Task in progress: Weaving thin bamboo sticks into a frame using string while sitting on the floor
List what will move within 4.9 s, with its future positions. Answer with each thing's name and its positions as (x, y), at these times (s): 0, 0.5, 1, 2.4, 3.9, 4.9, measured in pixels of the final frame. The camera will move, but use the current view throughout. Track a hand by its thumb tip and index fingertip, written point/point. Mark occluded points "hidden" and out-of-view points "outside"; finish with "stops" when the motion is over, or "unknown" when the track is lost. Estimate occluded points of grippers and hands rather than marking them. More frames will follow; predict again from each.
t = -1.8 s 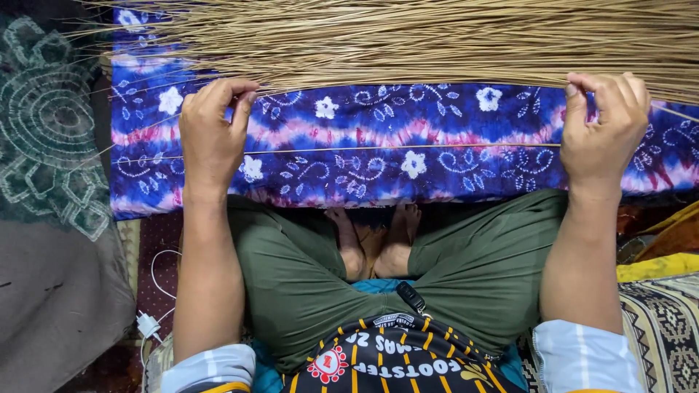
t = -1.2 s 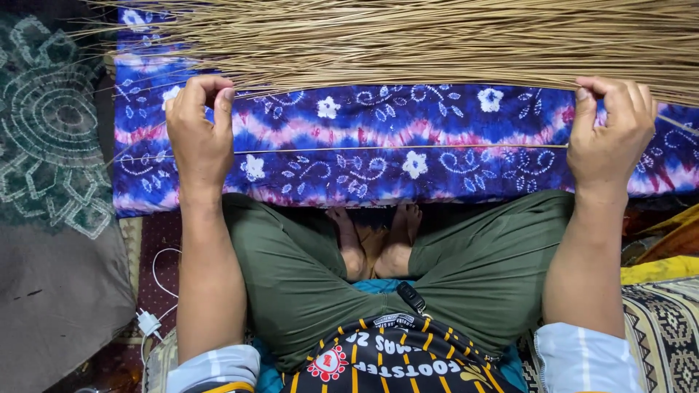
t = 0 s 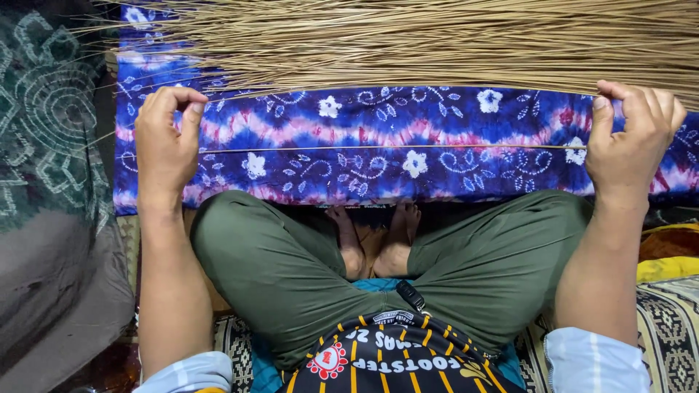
thin bamboo stick: (388, 86) (385, 99) (379, 101) (380, 82) (383, 90) (385, 85)
left hand: (199, 107)/(202, 102) (198, 116)/(202, 112) (197, 115)/(201, 111) (184, 98)/(188, 87) (181, 104)/(187, 92) (193, 100)/(200, 94)
right hand: (599, 100)/(599, 91) (612, 111)/(607, 105) (613, 110)/(608, 106) (614, 95)/(610, 87) (627, 98)/(621, 90) (638, 104)/(635, 92)

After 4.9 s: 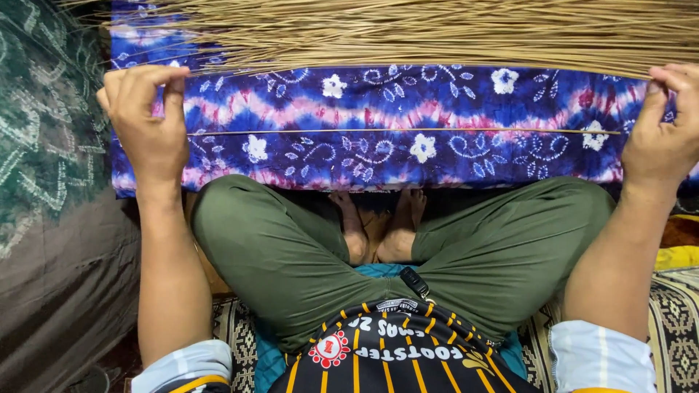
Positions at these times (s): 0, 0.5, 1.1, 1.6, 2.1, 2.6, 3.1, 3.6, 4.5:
thin bamboo stick: (388, 64) (377, 56) (382, 63) (384, 56) (380, 54) (381, 62) (356, 111) (352, 118) (343, 94)
left hand: (182, 80)/(189, 73) (187, 83)/(193, 72) (197, 86)/(201, 76) (194, 87)/(196, 74) (192, 88)/(195, 74) (177, 86)/(183, 75) (212, 114)/(217, 110) (224, 121)/(227, 118) (191, 97)/(197, 87)
right hand: (656, 86)/(653, 73) (607, 93)/(601, 85) (610, 89)/(606, 81) (612, 84)/(606, 77) (617, 82)/(612, 75) (628, 83)/(620, 77) (566, 115)/(561, 109) (553, 122)/(550, 110) (554, 113)/(548, 107)

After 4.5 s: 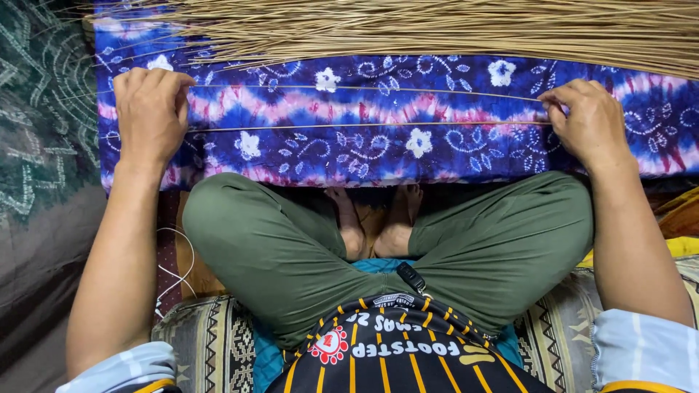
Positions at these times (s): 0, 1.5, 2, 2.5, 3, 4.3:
thin bamboo stick: (339, 87) outside (138, 1) (161, 14) (203, 20) (354, 117)
left hand: (183, 91)/(188, 81) outside outside outside (159, 16)/outside (210, 127)/(215, 119)
right hand: (553, 105)/(547, 99) (520, 106)/(524, 90) (659, 30)/outside outside outside (554, 118)/(555, 113)

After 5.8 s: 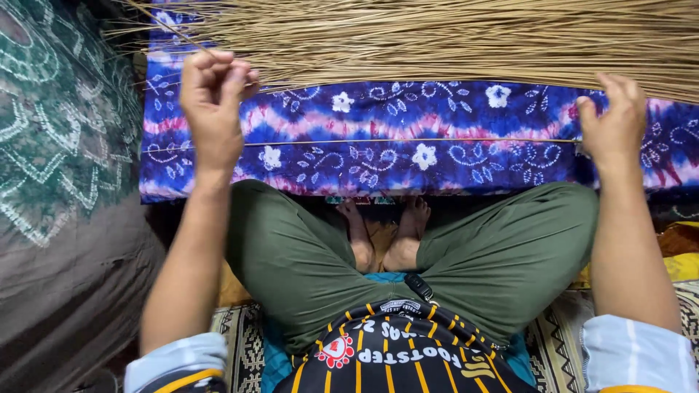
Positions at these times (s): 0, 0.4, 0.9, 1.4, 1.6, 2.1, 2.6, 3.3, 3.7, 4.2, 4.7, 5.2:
thin bamboo stick: (169, 29) (212, 35) (244, 45) (284, 58) (285, 75) (324, 95) (344, 92) (358, 104) (348, 118) (350, 134) (354, 127) (362, 125)
left hand: (242, 68)/(231, 58) (381, 83)/(374, 71) (418, 79)/(411, 69) (390, 79)/(384, 70) (308, 80)/(300, 69) (143, 81)/(132, 75) (183, 97)/(178, 83) (260, 108)/(239, 87) (252, 143)/(246, 121) (242, 142)/(245, 136) (256, 134)/(248, 126) outside
right hand: (586, 101)/(599, 77) (565, 107)/(575, 90) (521, 112)/(529, 78) (522, 101)/(515, 99) (547, 101)/(540, 100) (599, 97)/(594, 94) (609, 97)/(608, 93) (603, 109)/(602, 107) (592, 124)/(591, 121) (583, 133)/(582, 128) (583, 120)/(583, 118) outside

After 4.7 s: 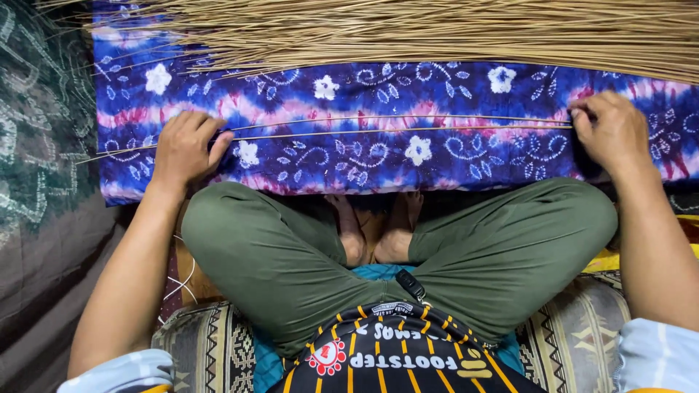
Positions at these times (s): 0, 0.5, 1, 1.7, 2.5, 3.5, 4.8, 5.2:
thin bamboo stick: hidden hidden hidden outside (359, 62) (327, 71) (337, 78) (336, 84)
left hand: (231, 131)/(221, 121) outside outside outside (273, 72)/(271, 64) (294, 82)/(289, 70) (283, 80)/(279, 79) (284, 82)/(281, 76)
right hand: (579, 110)/(579, 107) outside outside outside (449, 42)/(446, 44) (303, 79)/(303, 72) (320, 75)/(322, 76) (312, 77)/(313, 77)

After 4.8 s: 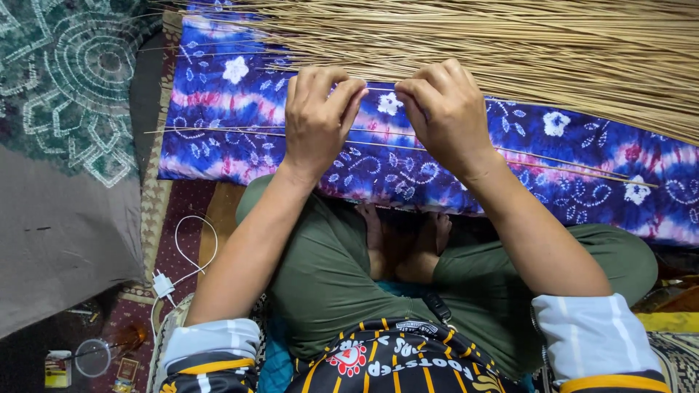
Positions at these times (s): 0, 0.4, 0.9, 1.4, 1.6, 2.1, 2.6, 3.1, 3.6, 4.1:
thin bamboo stick: (415, 93) (414, 99) (415, 93) (415, 86) (416, 95) (427, 100) (437, 106) (445, 113) stops
left hand: (363, 86)/(360, 84) (366, 88)/(365, 82) (370, 89)/(367, 84) (367, 88)/(366, 83) (380, 92)/(378, 83) (376, 94)/(374, 85) (380, 93)/(382, 91) (373, 94)/(375, 96) (381, 97)/(382, 94) (379, 94)/(379, 94)
right hand: (400, 88)/(401, 88) (392, 88)/(394, 88) (387, 88)/(387, 85) (391, 87)/(389, 83) (387, 92)/(387, 90) (393, 95)/(394, 92) (389, 96)/(389, 95) (394, 97)/(394, 97) (390, 99)/(392, 98) (387, 96)/(389, 97)

